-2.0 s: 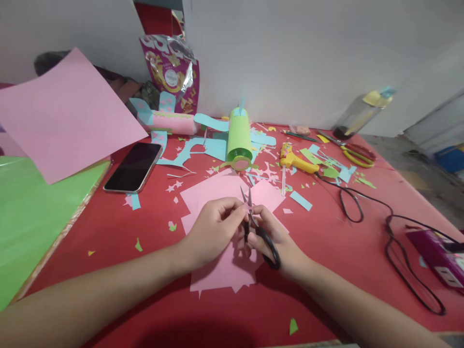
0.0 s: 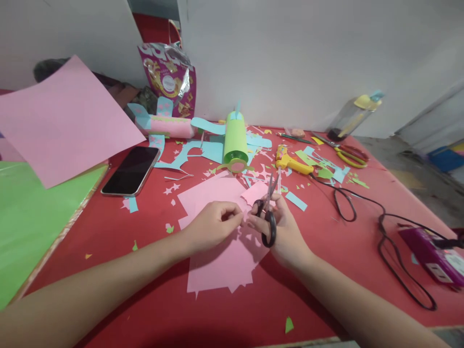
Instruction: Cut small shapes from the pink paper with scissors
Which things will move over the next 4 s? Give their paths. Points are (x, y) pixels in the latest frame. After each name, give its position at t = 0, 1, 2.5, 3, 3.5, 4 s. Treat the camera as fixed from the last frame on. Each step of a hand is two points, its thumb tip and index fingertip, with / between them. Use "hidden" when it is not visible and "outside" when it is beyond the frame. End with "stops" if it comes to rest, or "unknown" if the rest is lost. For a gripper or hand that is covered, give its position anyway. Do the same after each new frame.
black-handled scissors: (267, 207) (261, 212) (255, 218) (269, 202) (268, 203) (266, 206)
tiny pink paper star: (244, 217) (224, 215) hidden hidden hidden hidden
left hand: (242, 217)/(241, 229) (222, 218)/(212, 229) (217, 221)/(220, 215) (222, 227)/(229, 208) (197, 195)/(202, 184) (182, 190)/(192, 181)
right hand: (249, 217)/(265, 203) (248, 223)/(260, 206) (244, 228)/(253, 210) (256, 210)/(269, 195) stops

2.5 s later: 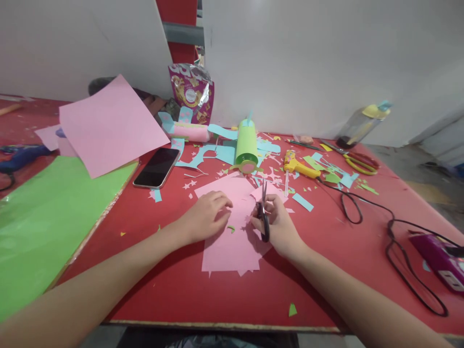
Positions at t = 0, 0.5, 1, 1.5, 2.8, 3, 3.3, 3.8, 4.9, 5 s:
black-handled scissors: (263, 212) (276, 199) (275, 199) (274, 202) (283, 192) (287, 191) (289, 192) (285, 196) (277, 201) (277, 201)
small pink paper sheet: (263, 193) (263, 193) (263, 193) (263, 193) (265, 189) (267, 189) (269, 167) hidden (267, 180) (267, 180)
left hand: (229, 213)/(231, 210) (233, 219)/(239, 204) (213, 190)/(216, 181) (199, 186)/(207, 179) (258, 189)/(264, 191) (258, 192)/(264, 191) (247, 196)/(257, 174) unknown
right hand: (253, 220)/(262, 205) (264, 205)/(276, 193) (266, 206)/(276, 193) (264, 207)/(275, 193) (273, 198)/(284, 187) (276, 195)/(289, 186) (277, 193)/(293, 186) (274, 199)/(288, 189) (269, 206)/(279, 192) (269, 207)/(279, 192)

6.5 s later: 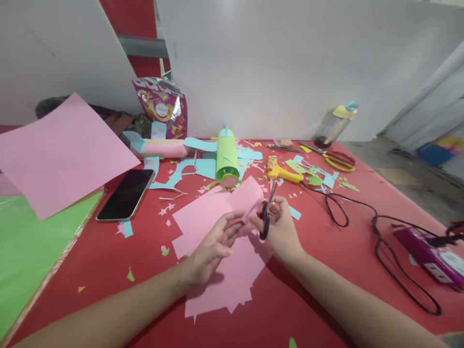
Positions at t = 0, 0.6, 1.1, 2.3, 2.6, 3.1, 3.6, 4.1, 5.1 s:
black-handled scissors: (267, 212) (259, 223) (257, 225) (249, 225) (242, 227) (238, 232) stops
small pink paper sheet: (247, 199) (249, 220) (243, 225) (210, 197) (204, 193) (203, 191) (209, 194) (212, 196) (214, 192)
left hand: (231, 252)/(241, 217) (246, 236)/(244, 230) (239, 235)/(239, 250) (222, 207)/(219, 228) (215, 202)/(215, 219) (214, 202)/(211, 222) (219, 208)/(215, 232) (223, 210)/(218, 234) (219, 209)/(209, 231)
right hand: (253, 217)/(268, 204) (251, 232)/(260, 212) (247, 235)/(258, 215) (245, 230)/(247, 222) (249, 236)/(240, 227) (247, 238)/(235, 232) (243, 235)/(237, 230) (242, 234)/(236, 230) (233, 245)/(236, 230)

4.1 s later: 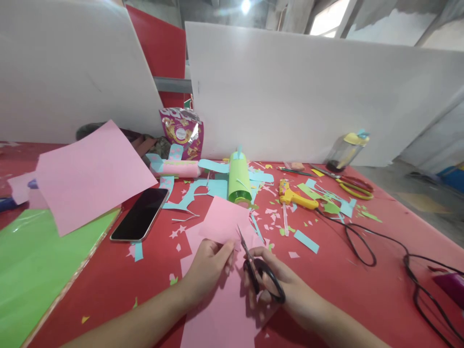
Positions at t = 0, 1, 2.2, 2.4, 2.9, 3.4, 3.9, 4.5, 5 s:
small pink paper sheet: (225, 222) (227, 218) (233, 216) (233, 216) (235, 217) (244, 226) stops
left hand: (235, 239)/(230, 267) (231, 237)/(221, 262) (229, 238)/(228, 246) (229, 237)/(225, 247) (231, 239)/(226, 250) (235, 247)/(229, 257) (236, 247)/(227, 259) stops
right hand: (258, 272)/(249, 263) (248, 284)/(249, 263) (248, 284)/(250, 264) (254, 285)/(249, 264) (264, 290)/(246, 265) (263, 293)/(247, 269) (265, 279)/(247, 267) (265, 279)/(248, 266) (260, 278)/(247, 266)

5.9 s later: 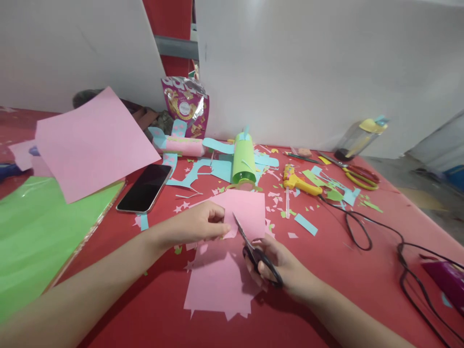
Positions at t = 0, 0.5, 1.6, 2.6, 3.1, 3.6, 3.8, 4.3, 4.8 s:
black-handled scissors: (251, 250) (250, 254) (252, 266) (256, 269) (253, 268) (253, 261) (261, 243) (271, 230) (269, 235)
small pink paper sheet: (245, 214) (248, 219) (246, 227) (245, 234) (245, 237) (237, 217) stops
small pink paper cutout: hidden hidden hidden hidden hidden (219, 251) (226, 245) (245, 242) (254, 247)
left hand: (228, 230)/(215, 234) (224, 234)/(212, 239) (220, 246)/(206, 243) unknown
right hand: (260, 267)/(252, 253) (259, 272)/(254, 258) (264, 282)/(262, 266) (262, 281)/(251, 271) (260, 283)/(269, 266) (257, 273)/(260, 266) (266, 249)/(259, 242) (271, 243)/(269, 224) (253, 251)/(267, 228)

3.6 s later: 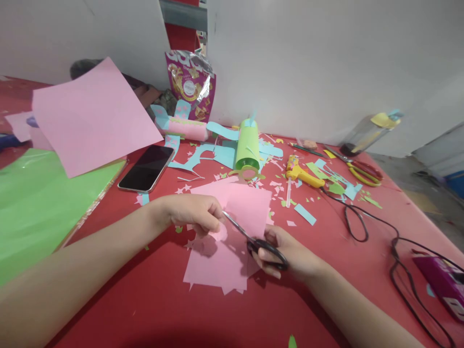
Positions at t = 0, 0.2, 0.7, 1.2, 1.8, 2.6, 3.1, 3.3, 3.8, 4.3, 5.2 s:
black-handled scissors: (253, 243) (262, 227) (273, 215) (270, 220) (270, 224) (269, 223) (265, 225) (264, 225) (263, 226) (265, 226) (273, 221)
small pink paper cutout: (220, 232) (227, 227) (245, 226) (255, 231) (254, 236) (253, 235) (252, 235) (251, 236) (251, 236) (252, 234) (247, 206)
left hand: (216, 233)/(204, 226) (223, 227)/(209, 223) (247, 224)/(232, 233) (255, 229)/(245, 245) (251, 235)/(238, 247) (251, 232)/(240, 248) (250, 232)/(234, 242) (249, 233)/(233, 240) (247, 232)/(233, 240) (248, 232)/(234, 237) (252, 200)/(238, 217)
right hand: (256, 253)/(259, 248) (268, 232)/(259, 226) (273, 226)/(270, 210) (253, 234)/(268, 213) (252, 237)/(268, 216) (251, 236)/(266, 215) (252, 238)/(262, 215) (252, 239)/(262, 216) (251, 239)/(262, 216) (255, 239)/(264, 215) (273, 225)/(265, 216)

